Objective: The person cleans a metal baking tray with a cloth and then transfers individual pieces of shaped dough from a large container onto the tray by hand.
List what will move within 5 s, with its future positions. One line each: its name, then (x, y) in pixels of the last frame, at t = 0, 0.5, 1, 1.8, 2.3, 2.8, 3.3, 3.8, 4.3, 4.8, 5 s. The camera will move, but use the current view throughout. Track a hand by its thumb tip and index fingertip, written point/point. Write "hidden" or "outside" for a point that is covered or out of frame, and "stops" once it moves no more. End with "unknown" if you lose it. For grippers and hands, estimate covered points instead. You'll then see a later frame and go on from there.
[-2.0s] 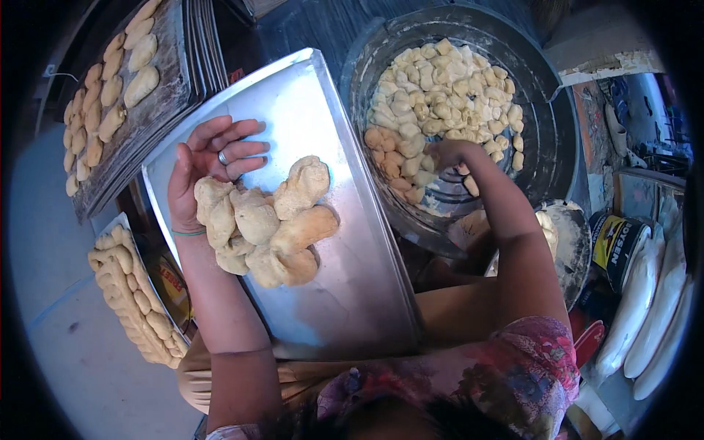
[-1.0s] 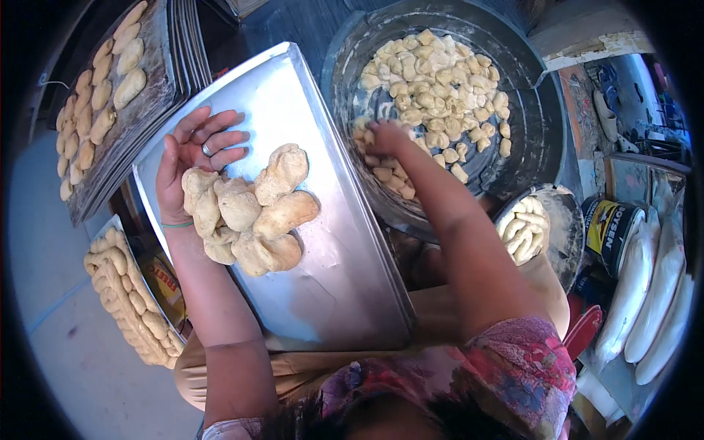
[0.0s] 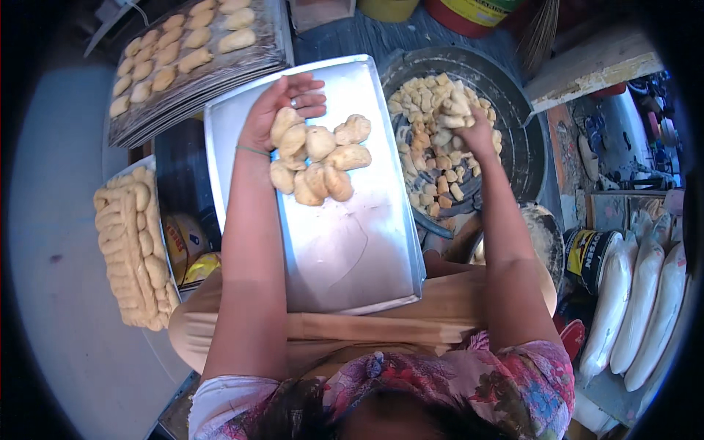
handful of dough pieces: (456, 110) (298, 209) (322, 215) stops
dough piece: hidden hidden (239, 147) (234, 130) (231, 120) (236, 118) (239, 114) stops
dough piece: hidden hidden (302, 143) (267, 98) (280, 95) (278, 97) (276, 98) (276, 98) (276, 95) (270, 98) (270, 98)
dough piece: hidden hidden hidden (274, 178) (274, 178) (274, 178) (274, 178) (274, 178) (274, 178) (268, 189) (256, 161)
dough piece: hidden hidden hidden hidden hidden hidden hidden hidden hidden (368, 128) (303, 129)
left hand: (280, 79)/(308, 79) (273, 162)/(271, 152) (249, 136)/(232, 119) (248, 105)/(251, 89) (281, 100)/(274, 84) (313, 93)/(302, 77) (272, 109)/(265, 93) (250, 113)/(239, 91) (275, 106)/(271, 85) (274, 188)/(273, 171) (256, 161)/(247, 159)
right hand: (449, 129)/(458, 106) (326, 213)/(305, 177) (304, 139)/(294, 122) (273, 126)/(263, 100) (312, 95)/(319, 80) (341, 81)/(341, 66) (321, 91)/(314, 71) (343, 95)/(339, 65) (328, 95)/(327, 70) (351, 116)/(362, 119) (296, 111)/(310, 101)

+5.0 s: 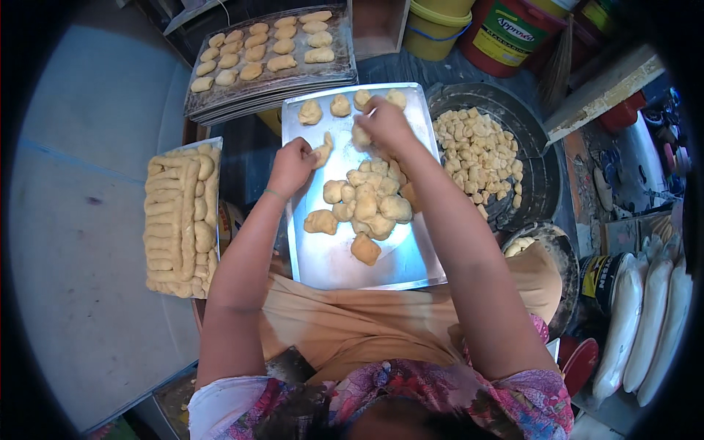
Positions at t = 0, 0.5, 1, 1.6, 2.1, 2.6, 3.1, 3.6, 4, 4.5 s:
dough piece: (361, 135) (354, 143) (355, 141) hidden hidden (341, 137) stops
dough piece: hidden hidden hidden hidden hidden (332, 191) (331, 210) (322, 179) hidden hidden
dough piece: hidden hidden hidden hidden hidden hidden hidden (349, 186) (349, 165) (357, 174)
dough piece: hidden hidden hidden hidden hidden hidden hidden hidden (378, 186) (379, 169)
left hand: (319, 156)/(310, 154) (319, 158)/(319, 134) (350, 149)/(355, 136) (355, 150)/(362, 134) (352, 143)/(354, 133) (335, 197)/(329, 182) (336, 205)/(329, 197) (329, 178)/(324, 167) (350, 179)/(358, 163) (356, 171)/(362, 156)
right hand: (358, 119)/(368, 114) (392, 115)/(394, 99) (380, 127)/(381, 111) (390, 114)/(397, 101) (392, 126)/(394, 108) (392, 100)/(396, 86) (392, 184)/(390, 177) (359, 176)/(361, 171) (380, 179)/(382, 169) (403, 183)/(411, 166)

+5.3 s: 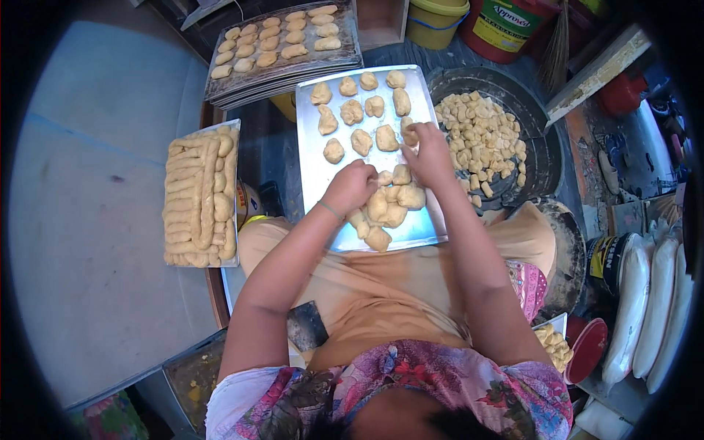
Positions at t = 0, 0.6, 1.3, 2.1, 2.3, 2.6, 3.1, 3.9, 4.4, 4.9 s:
small clump of dough pieces: hidden hidden hidden hidden hidden hidden (389, 219) (386, 227) (388, 235) (497, 164)
dough piece: (381, 177) (342, 172) hidden hidden hidden (341, 178) stops
dough piece: hidden (437, 182) (434, 184) (420, 173) (417, 170) (411, 166) stops
left hand: (377, 184)/(373, 176) (347, 179)/(341, 162) (380, 174)/(381, 162) (365, 148)/(361, 125) (358, 148)/(352, 125) (340, 165)/(332, 146) (374, 235)/(374, 211) (374, 248)/(377, 213) (381, 249)/(378, 225) (406, 170)/(407, 146)
right hand: (403, 150)/(408, 133) (366, 177)/(365, 156) (433, 171)/(434, 156) (401, 141)/(396, 126) (393, 144)/(389, 131) (407, 151)/(413, 134) (415, 207)/(425, 180) (391, 242)/(397, 214) (394, 247)/(399, 220) (482, 172)/(497, 147)

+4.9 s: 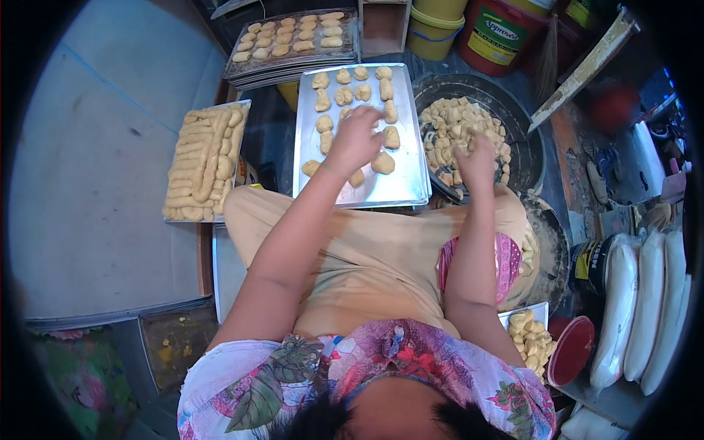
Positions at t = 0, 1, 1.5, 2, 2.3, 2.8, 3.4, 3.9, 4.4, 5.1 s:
dough piece: (311, 168) (311, 168) (324, 168) (332, 180) (331, 181) (330, 184) (331, 182) (332, 181) (331, 172) (324, 178)
dough piece: (339, 169) (347, 172) (348, 173) (348, 173) (354, 175) (348, 176) stops
dough piece: (355, 177) (364, 174) (365, 175) (364, 178) (368, 177) (367, 178) (367, 178) (367, 178) (367, 178) (373, 177)
left hand: (381, 135)/(384, 116) (350, 172)/(344, 162) (327, 175)/(316, 169) (336, 172)/(325, 164) (355, 179)/(354, 169) (332, 145)/(322, 133) (356, 146)/(356, 131) (334, 176)/(324, 157) (336, 179)/(332, 160) (370, 185)/(366, 173)
right hand: (453, 147)/(466, 126) (367, 187)/(374, 169) (391, 175)/(391, 161) (363, 185)/(365, 166) (367, 184)/(372, 167) (392, 176)/(390, 161) (382, 164)/(384, 151) (375, 161)/(381, 142) (375, 158)/(378, 147) (396, 151)/(393, 138)

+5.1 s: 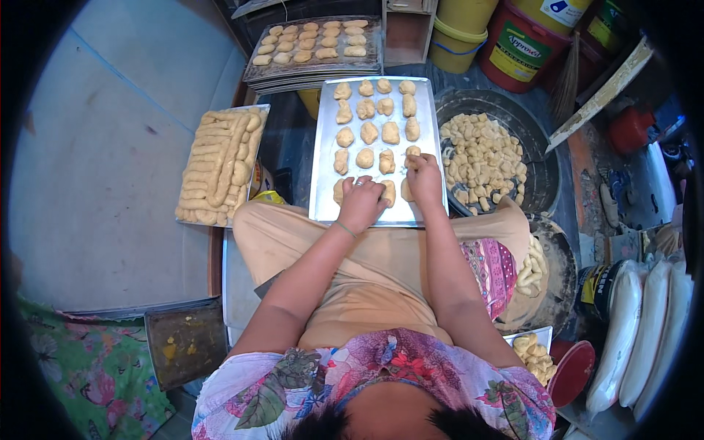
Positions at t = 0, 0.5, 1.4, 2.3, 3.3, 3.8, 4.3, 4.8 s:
empty metal baking tray: hidden hidden (259, 281) (251, 282) (113, 161) (418, 111) (461, 151) (473, 181)
pink patterned cloth: (486, 274) (486, 274) (486, 274) (486, 274) (486, 274) (486, 274) (465, 277) (446, 243)
left hand: (385, 202)/(381, 189) (385, 200)/(380, 188) (253, 309)/(255, 311) (248, 323)/(259, 321) (125, 260)/(114, 244) (283, 149)/(300, 109) (386, 147)/(405, 140) (412, 202)/(425, 193)
right hand: (413, 168)/(410, 155) (415, 191)/(413, 177) (252, 275)/(243, 259) (261, 270)/(251, 260) (331, 11)/(281, 52) (515, 124)/(495, 107) (451, 296)/(463, 266) (456, 258)/(462, 233)

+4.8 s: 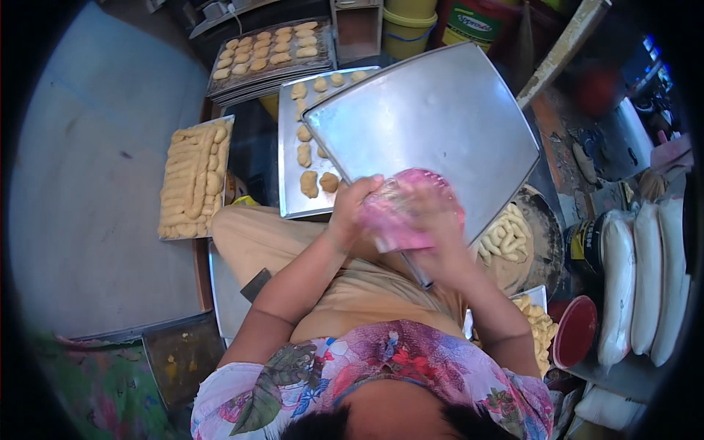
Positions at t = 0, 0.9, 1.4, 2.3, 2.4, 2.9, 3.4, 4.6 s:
empty metal baking tray: (429, 148) (369, 140) (371, 148) (372, 153) (372, 152) (374, 155) (368, 141) (368, 134)
pink patterned cloth: (409, 209) (430, 140) (420, 139) (428, 140) (426, 139) (384, 174) (346, 222) (353, 169)
left hand: (372, 177)/(385, 168) (316, 181)/(317, 158) (318, 190)/(317, 165) (322, 190)/(323, 165) (322, 190)/(322, 163) (311, 174)/(321, 160) (257, 142)/(301, 122) (265, 168)/(293, 143)
right hand: (426, 225)/(427, 199) (427, 152)/(435, 132) (401, 167)/(416, 143) (406, 161)/(424, 144) (405, 162)/(425, 144) (370, 202)/(382, 178) (333, 254)/(306, 225) (336, 185)/(324, 143)

